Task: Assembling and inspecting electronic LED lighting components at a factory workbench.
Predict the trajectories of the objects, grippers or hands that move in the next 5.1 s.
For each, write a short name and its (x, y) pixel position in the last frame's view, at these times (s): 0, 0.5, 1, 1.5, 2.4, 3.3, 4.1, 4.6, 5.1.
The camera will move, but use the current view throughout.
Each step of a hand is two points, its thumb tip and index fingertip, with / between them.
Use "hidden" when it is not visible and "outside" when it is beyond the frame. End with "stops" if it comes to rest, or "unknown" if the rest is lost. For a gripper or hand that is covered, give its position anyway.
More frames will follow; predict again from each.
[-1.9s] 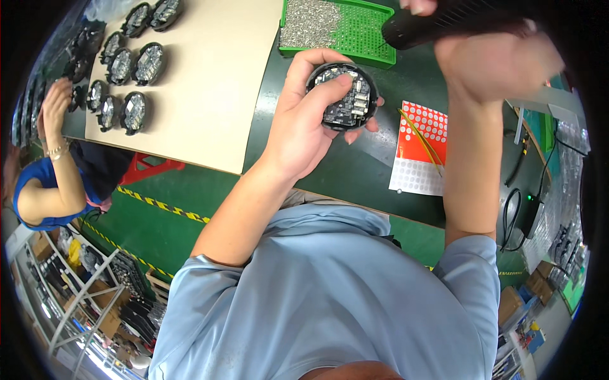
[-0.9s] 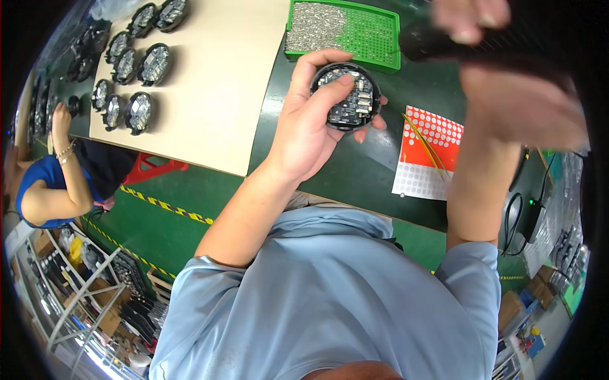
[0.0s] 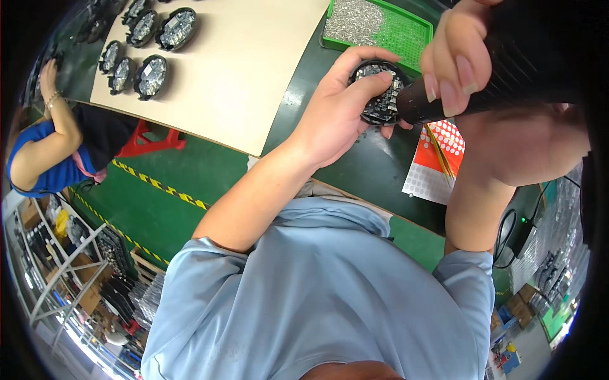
black electric screwdriver: (500, 71) (481, 87) (552, 111) hidden hidden hidden hidden (553, 85) (532, 77)
round black housing with circuit board: (379, 92) (378, 92) (380, 99) (383, 147) hidden hidden hidden hidden hidden
round black housing with circuit board: (178, 28) (178, 28) (178, 28) (178, 28) (178, 28) (178, 28) (178, 28) (202, 24) (358, 109)
left hand: (381, 78)/(391, 58) (383, 74)/(393, 60) (387, 84)/(395, 67) (390, 143)/(401, 63) unknown

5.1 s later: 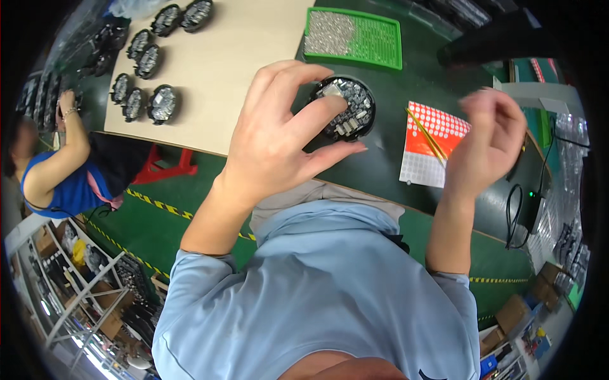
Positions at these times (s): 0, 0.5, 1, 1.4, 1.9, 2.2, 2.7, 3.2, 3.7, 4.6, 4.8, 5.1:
black electric screwdriver: (495, 43) (495, 43) (495, 43) (495, 43) (495, 43) (448, 36) (445, 23) (436, 30) (421, 37) (454, 43) (435, 52) (426, 47)
round black housing with circuit board: (343, 108) (373, 132) (370, 135) (371, 138) (361, 146) (365, 162) (367, 128) (370, 105) (361, 101) (360, 100) (365, 102) (368, 102)
left hand: (345, 143)/(338, 104) (357, 118)/(366, 89) (371, 119)/(388, 123) (372, 123)/(388, 124) (367, 140)/(382, 119) (366, 162)/(385, 127) (367, 112)/(374, 90) (368, 91)/(376, 79) (360, 86)/(370, 74) (362, 82)/(377, 72) (367, 84)/(380, 77) (371, 85)/(383, 76)
right hand: (472, 93)/(484, 82) (385, 128)/(383, 107) (389, 135)/(390, 113) (389, 133)/(392, 117) (445, 113)/(455, 88) (471, 14)/(479, 4) unknown

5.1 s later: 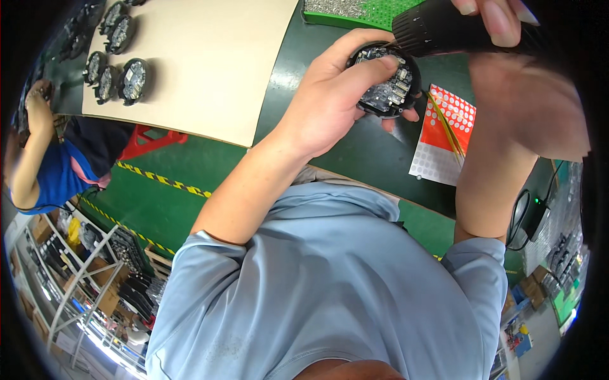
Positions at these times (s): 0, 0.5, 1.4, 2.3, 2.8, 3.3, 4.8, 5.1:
black electric screwdriver: (471, 27) (460, 25) (472, 5) (460, 6) (488, 11) (467, 2) (493, 31) (483, 26)
round black housing with circuit board: (383, 80) (379, 80) (372, 77) (370, 72) (368, 70) stops
left hand: (387, 57)/(403, 49) (388, 59)/(404, 52) (376, 57)/(383, 42) (374, 51)/(379, 35) (370, 46)/(388, 33) (373, 49)/(394, 45) (373, 51)/(389, 48) (369, 48)/(388, 46)

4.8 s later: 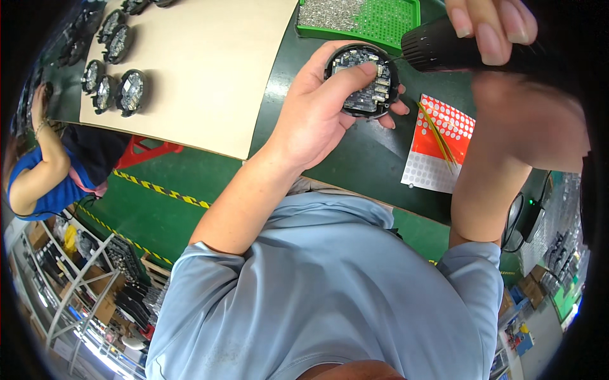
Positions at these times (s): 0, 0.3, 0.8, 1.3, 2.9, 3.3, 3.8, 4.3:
black electric screwdriver: (485, 46) (477, 41) (481, 38) (496, 32) (504, 53) (501, 49) (522, 57) hidden
round black housing with circuit board: (362, 81) (362, 80) (362, 79) (361, 83) (367, 80) (368, 79) (364, 74) (293, 37)
left hand: (367, 64)/(383, 60) (364, 61)/(382, 59) (363, 59)/(382, 54) (363, 62)/(370, 45) (372, 64)/(381, 43) (367, 62)/(379, 43) (367, 58)/(378, 39) outside

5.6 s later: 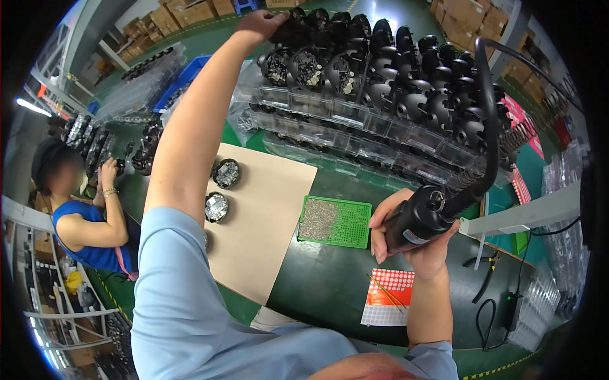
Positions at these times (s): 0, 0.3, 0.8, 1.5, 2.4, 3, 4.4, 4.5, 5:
black electric screwdriver: (417, 220) (415, 217) (426, 178) (440, 202) (391, 229) hidden (380, 236) (375, 235) (385, 218)
round black housing with circuit board: (216, 206) (216, 206) (216, 206) (271, 264) (324, 295) (329, 292) (322, 293) (326, 287) (337, 278)
left hand: (291, 16)/(274, 20) (253, 17)/(257, 23) (231, 185)/(224, 160) (279, 276)/(272, 255) (324, 283)/(340, 276) (331, 279)/(344, 274) (326, 278)/(335, 267) (329, 271)/(339, 259) (341, 264)/(353, 253)
right hand: (468, 228)/(376, 223) (465, 225)/(371, 218) (468, 186)/(392, 164) (433, 221)/(447, 194) (337, 291)/(336, 276) (344, 285)/(347, 273) (445, 224)/(394, 171) (448, 218)/(388, 170) (471, 179)/(381, 163)

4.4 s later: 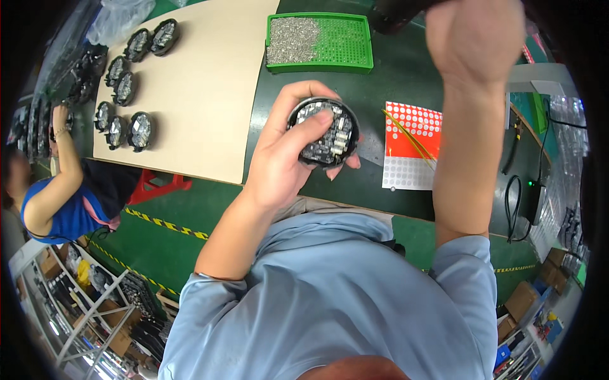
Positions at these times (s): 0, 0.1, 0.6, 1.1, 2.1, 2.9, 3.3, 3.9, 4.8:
black electric screwdriver: (409, 8) (401, 8) (404, 2) (397, 8) hidden hidden hidden (416, 10) hidden
round black housing with circuit board: (323, 132) (328, 122) (342, 114) (340, 117) (340, 112) (352, 112) (350, 113) (341, 116) (333, 104)
left hand: (324, 112)/(335, 95) (327, 101)/(338, 85) (342, 94)/(356, 82) (341, 96)/(359, 91) (340, 92)/(358, 84) (353, 96)/(366, 85) (352, 97)/(363, 85) (340, 98)/(344, 81) (327, 85)/(344, 69)

